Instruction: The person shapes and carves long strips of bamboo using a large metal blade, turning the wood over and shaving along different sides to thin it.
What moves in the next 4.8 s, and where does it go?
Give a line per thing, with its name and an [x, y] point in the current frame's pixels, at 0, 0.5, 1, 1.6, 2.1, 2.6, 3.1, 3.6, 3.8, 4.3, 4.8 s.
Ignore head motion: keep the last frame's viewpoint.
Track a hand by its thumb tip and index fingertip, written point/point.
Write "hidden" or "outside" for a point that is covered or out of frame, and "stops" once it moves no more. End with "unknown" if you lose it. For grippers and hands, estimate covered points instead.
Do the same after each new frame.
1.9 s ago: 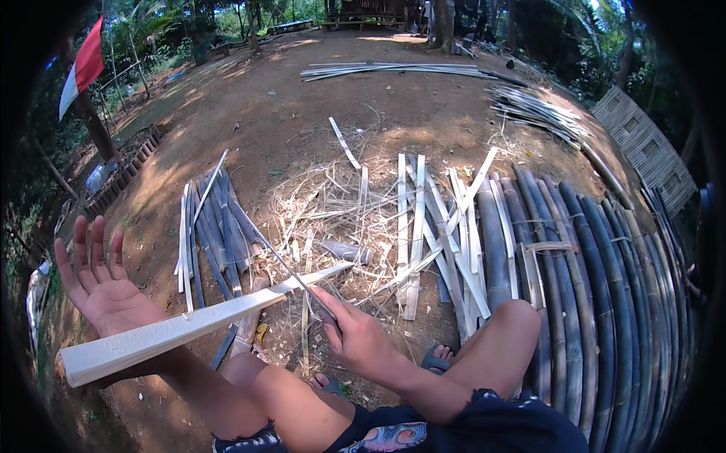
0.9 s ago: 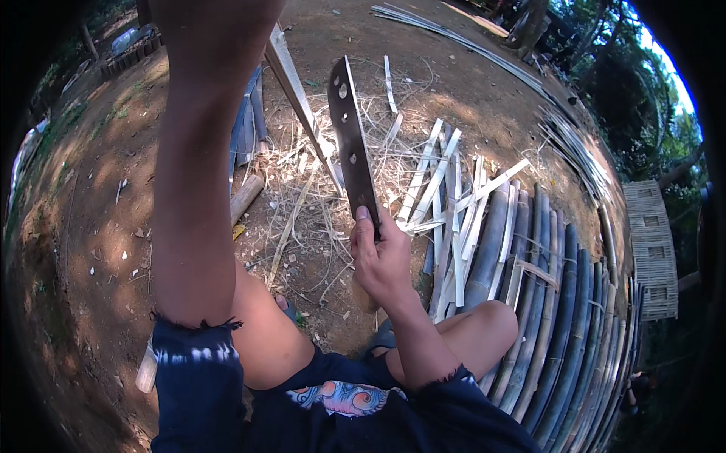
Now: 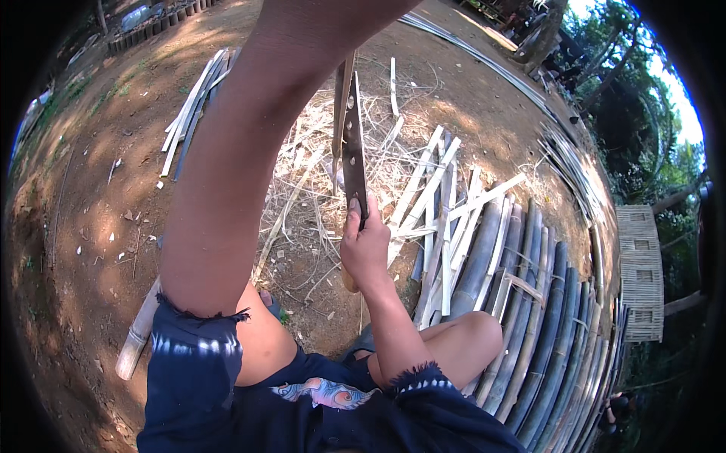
large metal cleaver with holes: [355, 159] [353, 191] [324, 197] [193, 204] [167, 212] [261, 204] [246, 213] [299, 214] [216, 241] [286, 213] [250, 232]
long tapered bamboo strip: [344, 79] [361, 62] [233, 125] [213, 188] [202, 194] [213, 199] [242, 195] [273, 191] [233, 197] [223, 198] [216, 209]
right hand: [352, 211]/[354, 196] [355, 221]/[352, 222] [321, 250]/[325, 224] [248, 285]/[247, 232] [234, 287]/[238, 229] [294, 279]/[294, 236] [282, 293]/[286, 237] [315, 280]/[316, 235] [299, 289]/[293, 245] [308, 270]/[312, 233] [306, 267]/[311, 236]

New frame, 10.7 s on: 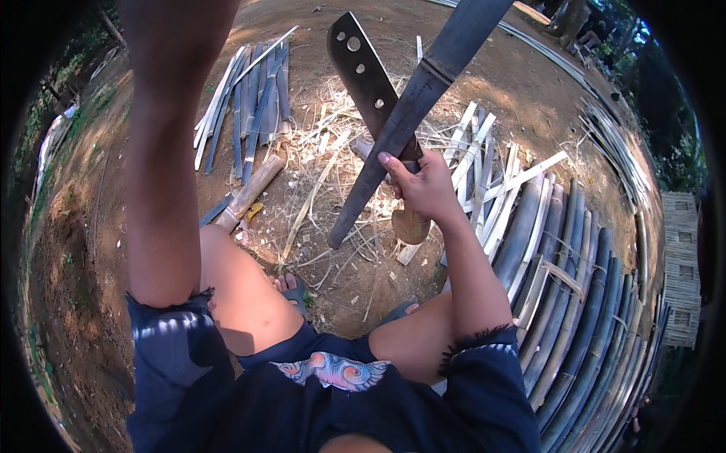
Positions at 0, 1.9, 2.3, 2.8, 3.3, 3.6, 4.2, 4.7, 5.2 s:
large metal cleaver with holes: [374, 96] [390, 202] [384, 196] [296, 264] [278, 303] [288, 298] [306, 254] [306, 259] [297, 309]
long tapered bamboo strip: [431, 79] [364, 218] [353, 225] [326, 225] [323, 231] [326, 233] [324, 227] [322, 223] [316, 233]
right hand: [386, 160]/[386, 166] [366, 210]/[370, 220] [366, 201]/[369, 213] [362, 304]/[347, 273] [355, 321]/[333, 291] [359, 312]/[337, 282] [363, 291]/[343, 265] [366, 291]/[344, 260] [373, 290]/[342, 265]

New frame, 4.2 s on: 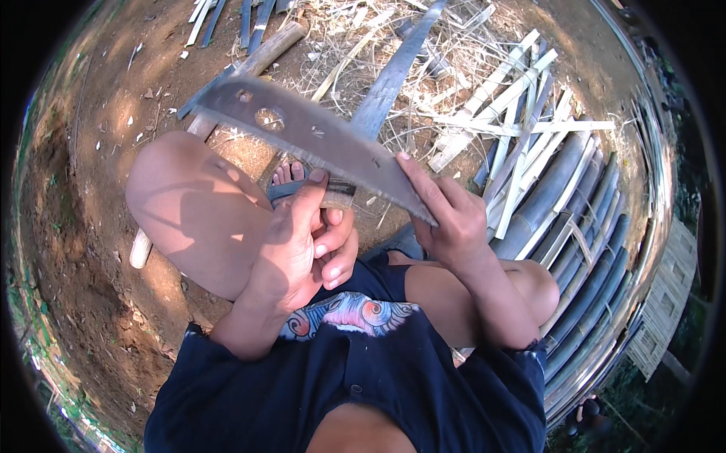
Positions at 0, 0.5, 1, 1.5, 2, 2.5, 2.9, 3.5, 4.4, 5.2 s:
large metal cleaver with holes: [329, 147] [326, 154] [304, 225] [387, 98] [414, 88] [402, 83] [426, 94] [317, 159] [363, 127] [341, 127]
long tapered bamboo strip: [374, 111] [367, 105] [351, 118] [354, 129] [351, 140] [370, 151] [376, 148] [344, 136] [315, 191] [332, 161]
left hand: [289, 177]/[339, 194] [290, 179]/[321, 223] [271, 215]/[293, 261] [269, 237]/[291, 282] [275, 259]/[293, 298] [318, 281]/[322, 307] [333, 203]/[333, 211] [318, 167]/[336, 179] [271, 256]/[290, 275] [277, 256]/[294, 286]
right hand: [404, 211]/[390, 173] [404, 210]/[388, 165] [410, 208]/[381, 169] [424, 159]/[417, 120] [433, 132]/[431, 119] [384, 133]/[393, 137] [385, 127]/[394, 128] [381, 199]/[365, 158] [405, 168]/[395, 139] [380, 165]/[374, 133]

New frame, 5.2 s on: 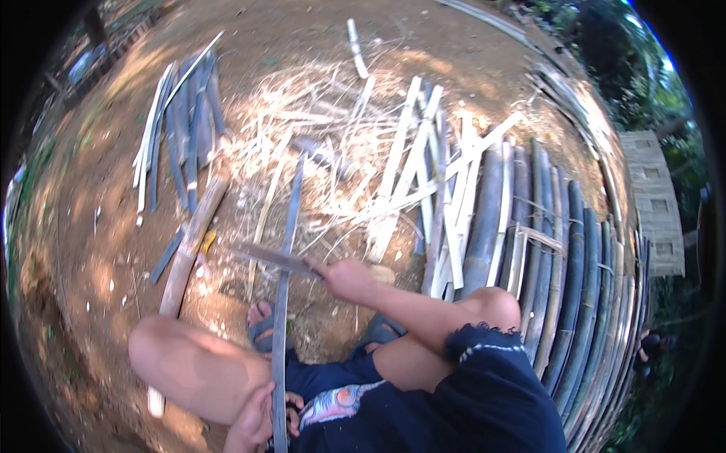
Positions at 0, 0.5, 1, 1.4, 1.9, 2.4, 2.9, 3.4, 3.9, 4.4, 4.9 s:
large metal cleaver with holes: [281, 262] [284, 249] [290, 241] [265, 255] [271, 258] [279, 239] [320, 166] [385, 132] [369, 200] [345, 200] [362, 179]
long tapered bamboo strip: [281, 294] [282, 266] [280, 256] [266, 284] [277, 297] [272, 295] [280, 293] [291, 305] [289, 299] [299, 288] [305, 273]
left hand: [268, 380]/[290, 399] [291, 308]/[260, 303] [284, 279]/[286, 285] [272, 291]/[276, 303] [282, 310]/[295, 312] [261, 341]/[283, 336] [263, 382]/[280, 378] [269, 421]/[285, 417] [298, 275]/[302, 273] [312, 249]/[316, 254] [266, 341]/[272, 351]
right hand: [324, 281]/[308, 256] [323, 274]/[314, 257] [328, 266]/[319, 252] [323, 278]/[303, 248] [343, 274]/[325, 246] [352, 249]/[334, 218] [370, 201]/[361, 174] [397, 178]/[403, 179] [402, 220]/[402, 218] [328, 214]/[337, 228] [337, 182]/[342, 188]

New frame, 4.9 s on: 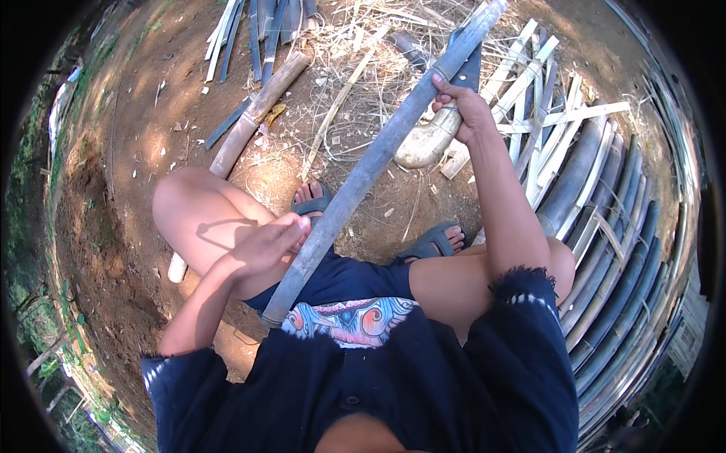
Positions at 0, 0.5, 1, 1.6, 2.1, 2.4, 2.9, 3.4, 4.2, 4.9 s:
large metal cleaver with holes: [463, 82] [491, 60] [405, 81] [263, 187] [272, 193] [280, 188] [276, 189] [268, 222] [339, 139] [373, 97]
long tapered bamboo strip: [374, 159] [363, 154] [334, 97] [337, 129] [345, 139] [355, 134] [364, 131] [358, 141] [371, 125] [355, 106]
left hand: [308, 214]/[311, 229] [282, 271]/[286, 281] [293, 154]/[301, 156] [300, 201]/[301, 181] [312, 210]/[315, 174] [316, 212]/[318, 186] [329, 218]/[323, 193] [320, 212]/[315, 188] [320, 220]/[315, 194] [243, 235]/[245, 237]
right hand: [435, 76]/[439, 84] [474, 58]/[471, 65] [411, 139]/[418, 153] [365, 232]/[315, 183] [384, 223]/[334, 177] [395, 223]/[345, 174] [391, 228]/[347, 175] [391, 221]/[344, 179] [428, 197]/[396, 147] [430, 153]/[412, 117]

